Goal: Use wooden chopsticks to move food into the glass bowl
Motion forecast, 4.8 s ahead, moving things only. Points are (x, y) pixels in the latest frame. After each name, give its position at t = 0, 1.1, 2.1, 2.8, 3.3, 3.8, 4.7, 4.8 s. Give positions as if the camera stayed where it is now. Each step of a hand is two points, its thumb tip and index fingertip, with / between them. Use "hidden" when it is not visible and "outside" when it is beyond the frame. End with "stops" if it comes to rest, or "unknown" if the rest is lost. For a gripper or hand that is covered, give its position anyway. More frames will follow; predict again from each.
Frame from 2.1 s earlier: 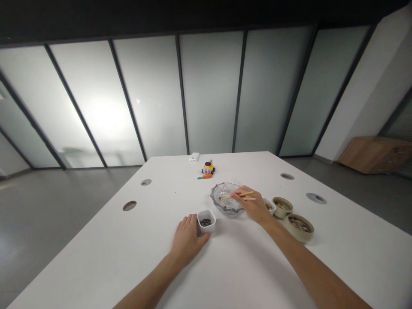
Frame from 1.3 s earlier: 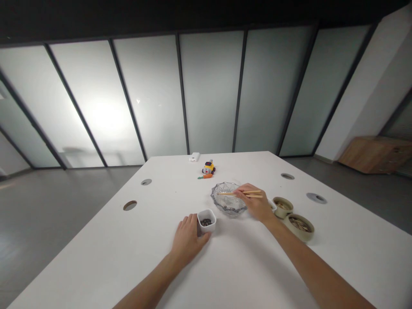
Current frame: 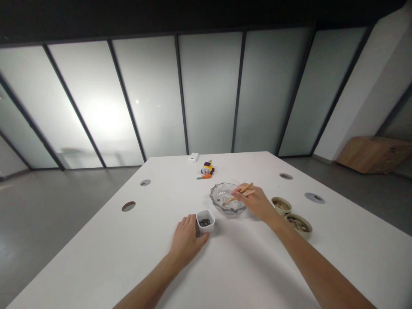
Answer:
right hand: (232, 190)/(232, 197) (228, 195)/(231, 201) (226, 198)/(227, 202) (227, 195)/(227, 202) stops

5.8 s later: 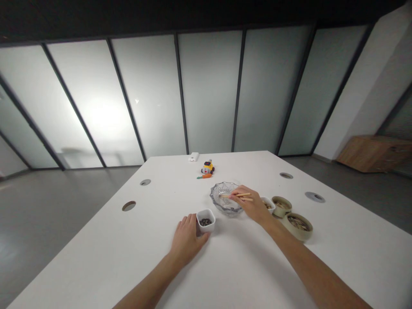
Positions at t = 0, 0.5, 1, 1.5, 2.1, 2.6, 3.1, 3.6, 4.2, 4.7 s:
pair of wooden chopsticks: (239, 197) (240, 193) (249, 188) (244, 191) (247, 188) (243, 193) (242, 192) (242, 194) (241, 196) (248, 189)
right hand: (230, 194)/(231, 199) (233, 190)/(233, 195) (240, 182)/(242, 188) (237, 187)/(237, 192) (239, 184)/(239, 191) (233, 189)/(234, 196) (233, 189)/(233, 195) (233, 190)/(233, 196) (233, 192)/(232, 197) (240, 183)/(241, 191)

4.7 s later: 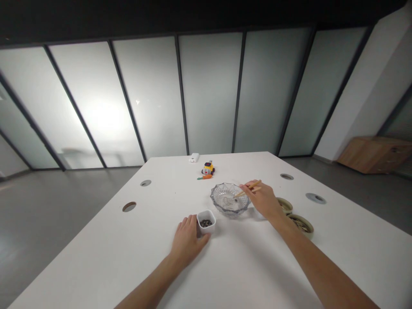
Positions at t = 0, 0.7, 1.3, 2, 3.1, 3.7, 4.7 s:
pair of wooden chopsticks: (248, 190) (249, 191) (247, 192) (246, 190) (246, 193) (274, 201) (240, 196)
white square cup of dark seeds: (206, 222) (206, 222) (206, 222) (206, 222) (206, 222) (218, 228) hidden
left hand: (205, 235)/(200, 229) (205, 235)/(200, 229) (205, 235)/(200, 228) (206, 235)/(201, 229) (205, 235)/(200, 230) (216, 242)/(210, 231) (262, 234)/(253, 220)
right hand: (241, 184)/(241, 192) (241, 185)/(243, 193) (238, 187)/(241, 195) (241, 179)/(240, 188) (240, 186)/(241, 197) (265, 191)/(261, 200) (236, 196)/(231, 199)

